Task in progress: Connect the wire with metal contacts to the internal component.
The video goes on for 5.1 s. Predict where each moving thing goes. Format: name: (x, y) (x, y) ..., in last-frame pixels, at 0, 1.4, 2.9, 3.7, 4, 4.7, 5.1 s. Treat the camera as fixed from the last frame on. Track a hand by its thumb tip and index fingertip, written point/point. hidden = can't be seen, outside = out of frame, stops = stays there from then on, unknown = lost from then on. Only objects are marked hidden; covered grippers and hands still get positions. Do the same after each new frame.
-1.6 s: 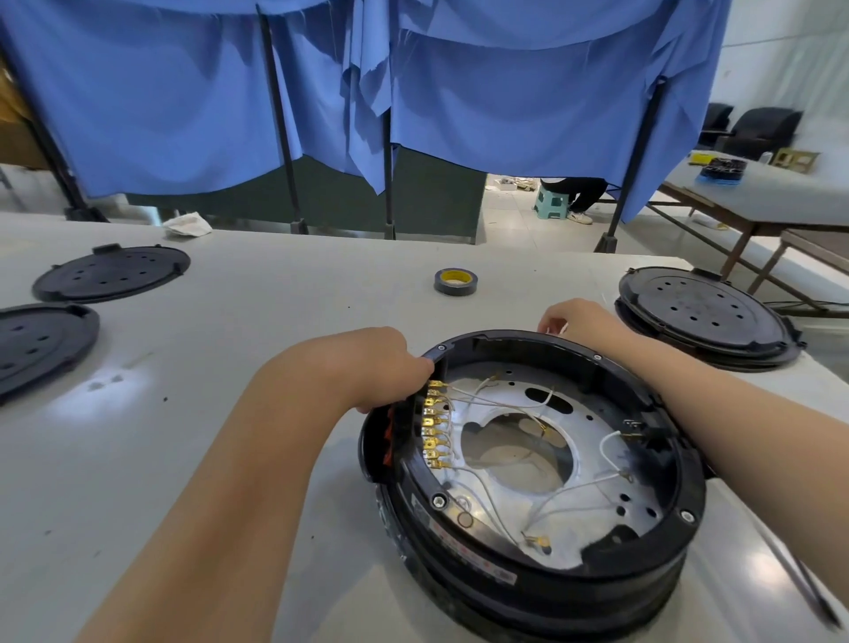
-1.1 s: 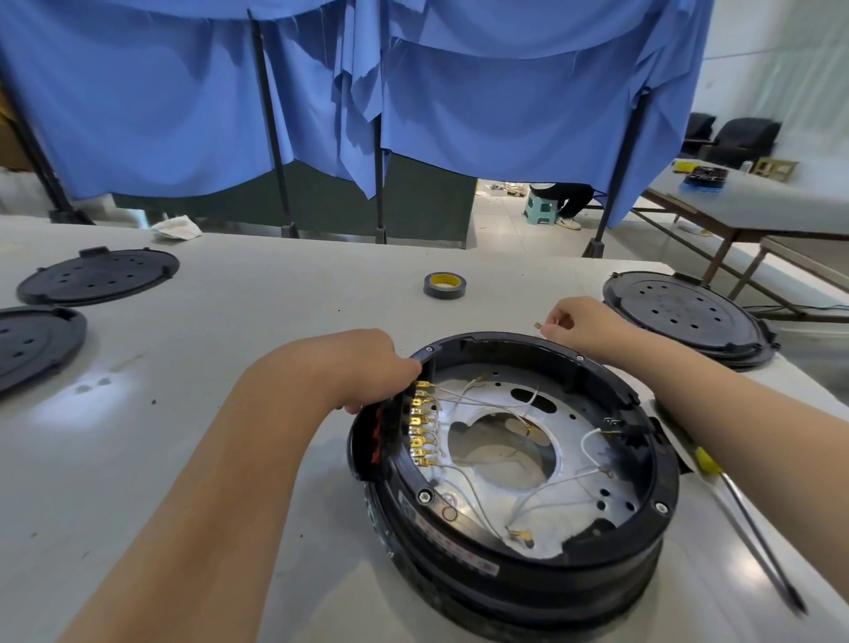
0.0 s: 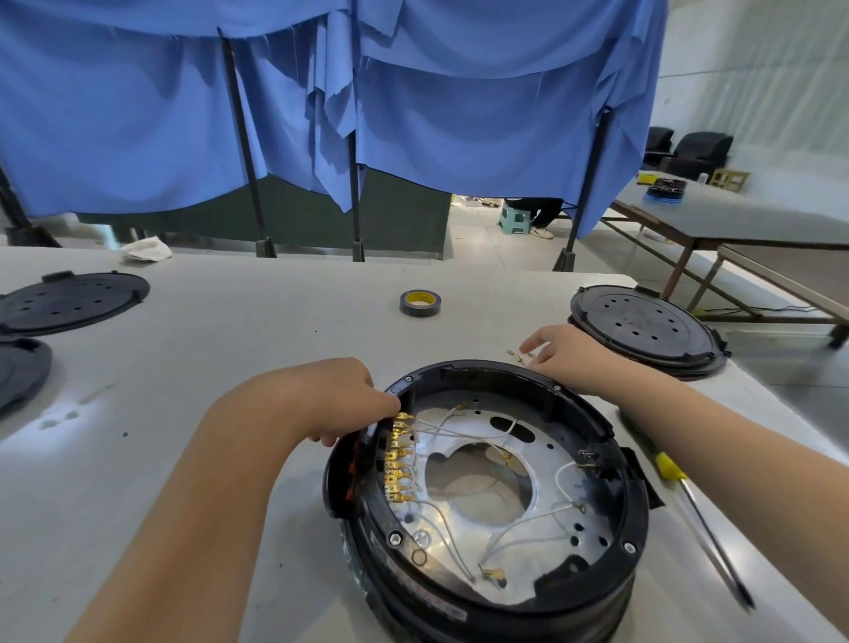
white wire with brass terminals: (520, 357) (483, 358) (442, 378) (446, 390) (446, 395) (434, 401) (431, 395)
left hand: (394, 400)/(353, 422) (394, 398)/(354, 418) (440, 400)/(413, 395) (441, 412)/(440, 371) (442, 420)/(443, 380) (418, 392)/(429, 391) (398, 390)/(410, 393)
right hand: (522, 370)/(520, 355) (486, 363)/(486, 365) (424, 394)/(426, 395) (430, 404)/(427, 406) (432, 410)/(428, 409) (436, 397)/(413, 398) (432, 383)/(418, 394)

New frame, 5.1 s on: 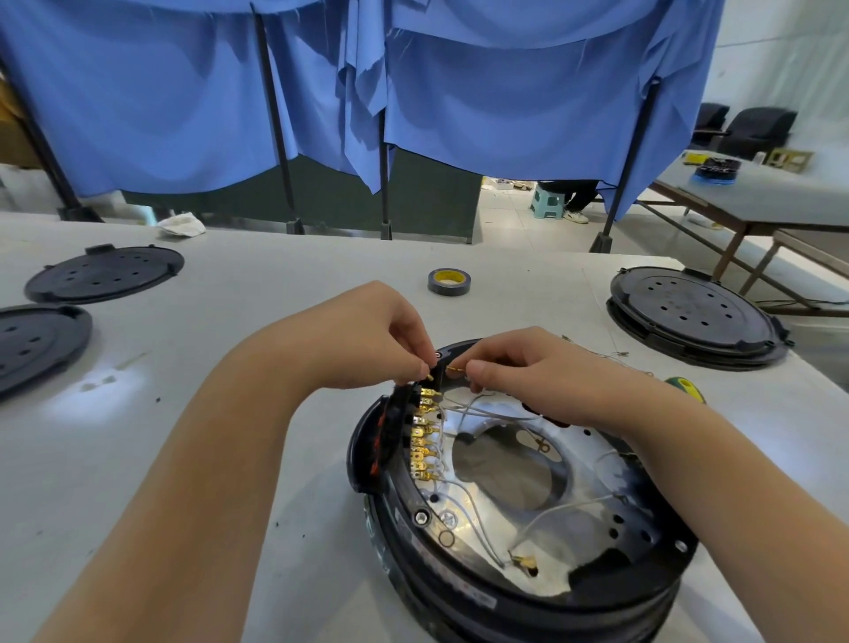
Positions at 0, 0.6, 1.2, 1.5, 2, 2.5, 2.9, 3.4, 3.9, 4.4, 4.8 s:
white wire with brass terminals: (460, 373) (449, 393) (437, 412) (435, 413) (432, 415) (429, 414) stops
left hand: (426, 366)/(439, 369) (409, 386)/(418, 392) (404, 394)/(411, 401) (408, 391)/(415, 400) (407, 393)/(414, 400) (407, 393)/(414, 402) (408, 393)/(413, 400) (416, 403)/(423, 407) (395, 389)/(402, 397) (390, 387)/(394, 398) (389, 389)/(393, 400)
right hand: (461, 360)/(447, 372) (443, 390)/(444, 398) (428, 402)/(436, 425) (426, 410)/(432, 425) (424, 406)/(426, 422) (429, 405)/(424, 425) (425, 405)/(422, 422) stops

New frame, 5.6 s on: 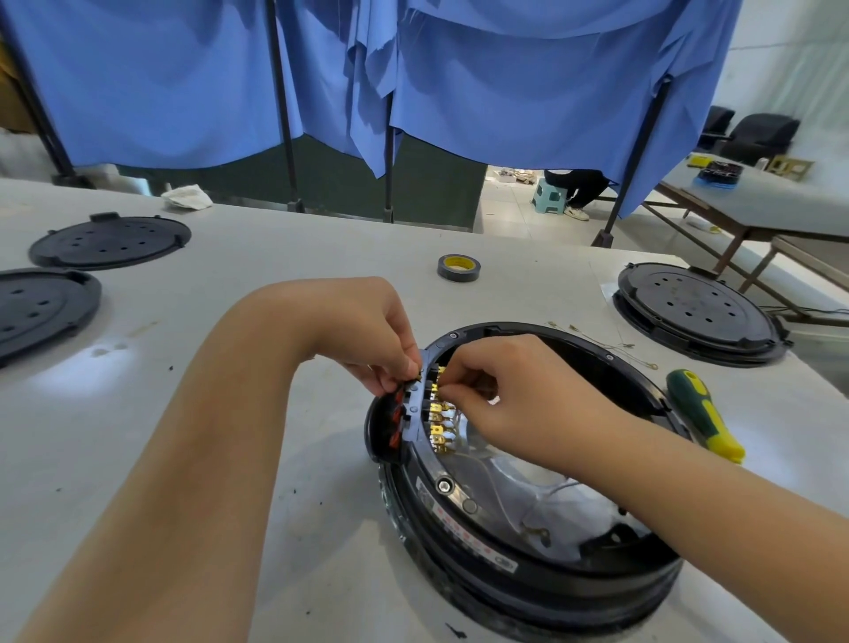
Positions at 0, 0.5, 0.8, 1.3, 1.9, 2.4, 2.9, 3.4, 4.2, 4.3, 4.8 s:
white wire with brass terminals: (440, 390) (436, 375) (438, 377) (446, 397) (449, 394) (446, 398) (445, 397) (444, 396) (451, 409) (449, 408) (455, 397)
left hand: (407, 368)/(412, 378) (426, 361)/(437, 360) (428, 368)/(443, 341) (441, 356)/(400, 370) (442, 369)/(397, 381) (437, 379)/(390, 408) stops
right hand: (443, 385)/(438, 395) (429, 374)/(439, 366) (433, 381)/(432, 373) (443, 396)/(446, 402) (445, 390)/(453, 405) (440, 393)/(455, 412) (447, 394)/(465, 393) (441, 397)/(479, 394) (438, 413)/(459, 443) (434, 412)/(459, 441) (459, 403)/(454, 401)

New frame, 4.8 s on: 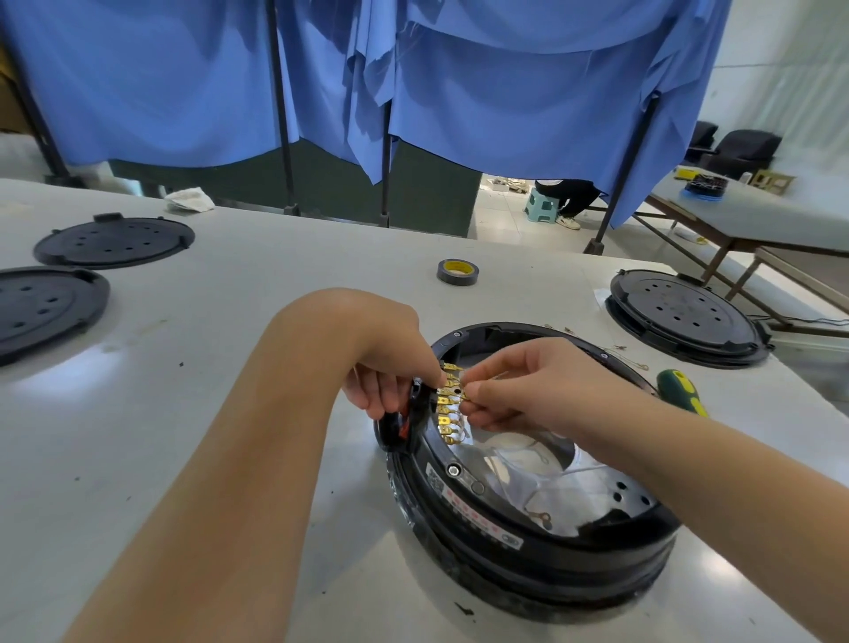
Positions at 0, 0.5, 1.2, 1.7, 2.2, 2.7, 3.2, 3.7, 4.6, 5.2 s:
white wire with brass terminals: (460, 391) (447, 394) (448, 394) (453, 392) (455, 391) (452, 391) (458, 383) (460, 381) (512, 390) (512, 390)
right hand: (464, 397)/(460, 395) (444, 405)/(438, 396) (445, 400)/(443, 402) (453, 390)/(449, 394) (453, 388)/(452, 392) (449, 392)/(452, 391) (440, 390)/(441, 389) (440, 390)/(444, 392) (591, 333)/(586, 331) (602, 350)/(595, 351)

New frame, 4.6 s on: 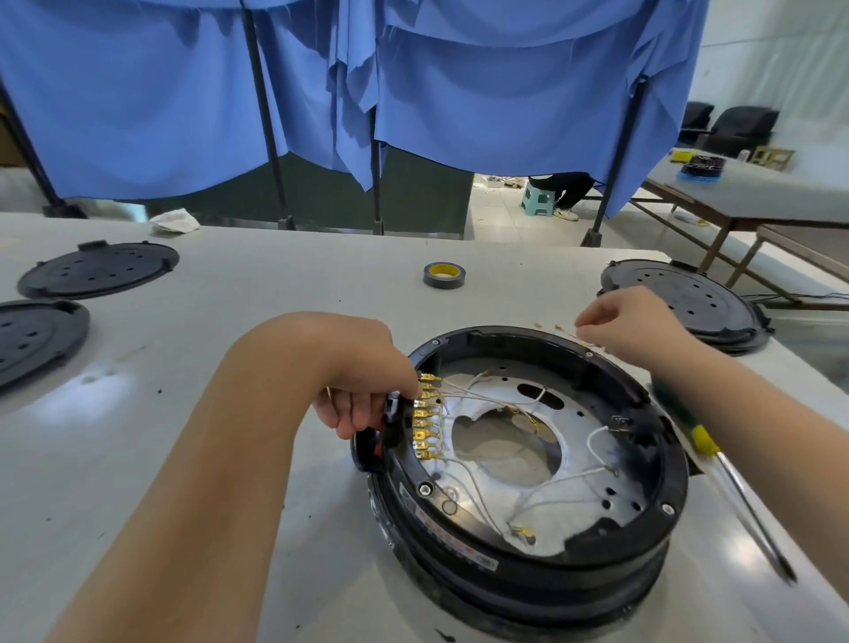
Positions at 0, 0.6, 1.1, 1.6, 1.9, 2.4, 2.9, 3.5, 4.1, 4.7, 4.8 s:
white wire with brass terminals: hidden hidden (565, 285) (516, 283) (511, 293) (503, 323) (473, 354) (455, 361) (442, 429) (456, 440) (456, 441)
left hand: (412, 389)/(372, 420) (415, 385)/(374, 417) (416, 384)/(375, 416) (428, 358)/(391, 368) (484, 336)/(468, 333) (482, 360)/(467, 367) (445, 368)/(431, 383) (452, 362)/(430, 372) (415, 396)/(377, 414) (416, 418)/(373, 440) (415, 419)/(375, 440)
right hand: (578, 330)/(573, 328) (593, 346)/(587, 347) (573, 306)/(563, 311) (480, 316)/(481, 308) (474, 326)/(472, 318) (469, 353)/(464, 346) (462, 360)/(450, 347) (458, 363)/(451, 363) (437, 429)/(442, 433) (433, 444)/(446, 448) (433, 444)/(443, 448)

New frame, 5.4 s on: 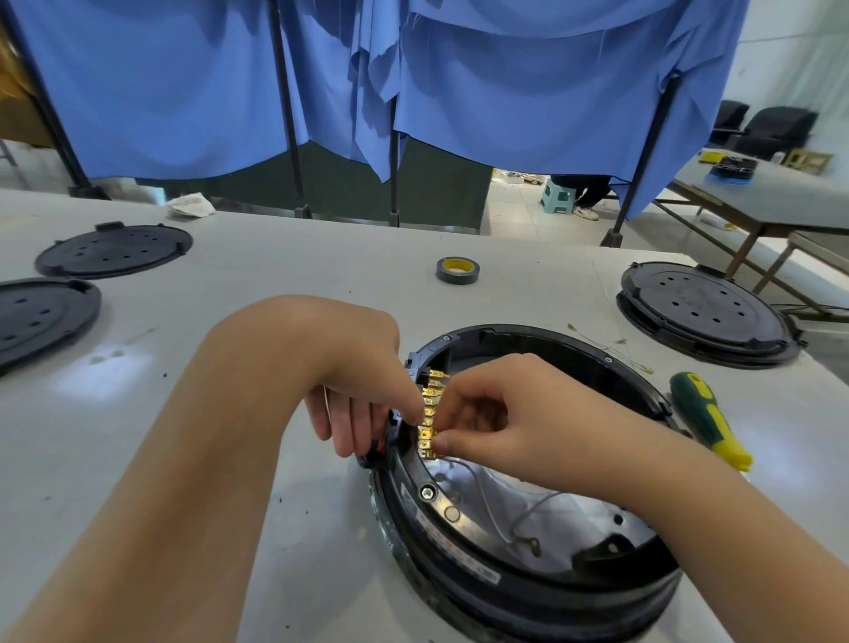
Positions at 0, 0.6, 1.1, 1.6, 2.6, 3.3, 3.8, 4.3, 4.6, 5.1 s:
round black cooker housing: (527, 471) (526, 471) (526, 472) (526, 472) (526, 472) (516, 466) (502, 466) (485, 466) stops
white wire with brass terminals: (432, 439) (434, 437) (434, 436) (430, 436) (425, 436) (457, 434) (457, 434) hidden hidden hidden
left hand: (416, 417)/(376, 438) (419, 418)/(376, 439) (417, 418)/(375, 439) (422, 416)/(375, 437) (417, 417)/(375, 436) (409, 391)/(368, 394) (540, 374)/(527, 292) (533, 401)/(514, 317) stops
right hand: (431, 441)/(434, 442) (430, 438)/(429, 445) (431, 436)/(431, 444) (425, 439)/(424, 446) (422, 433)/(417, 442) (570, 374)/(563, 351) (589, 361)/(584, 367) (637, 342)/(626, 340) (610, 360)/(603, 343) (625, 362)/(613, 364)

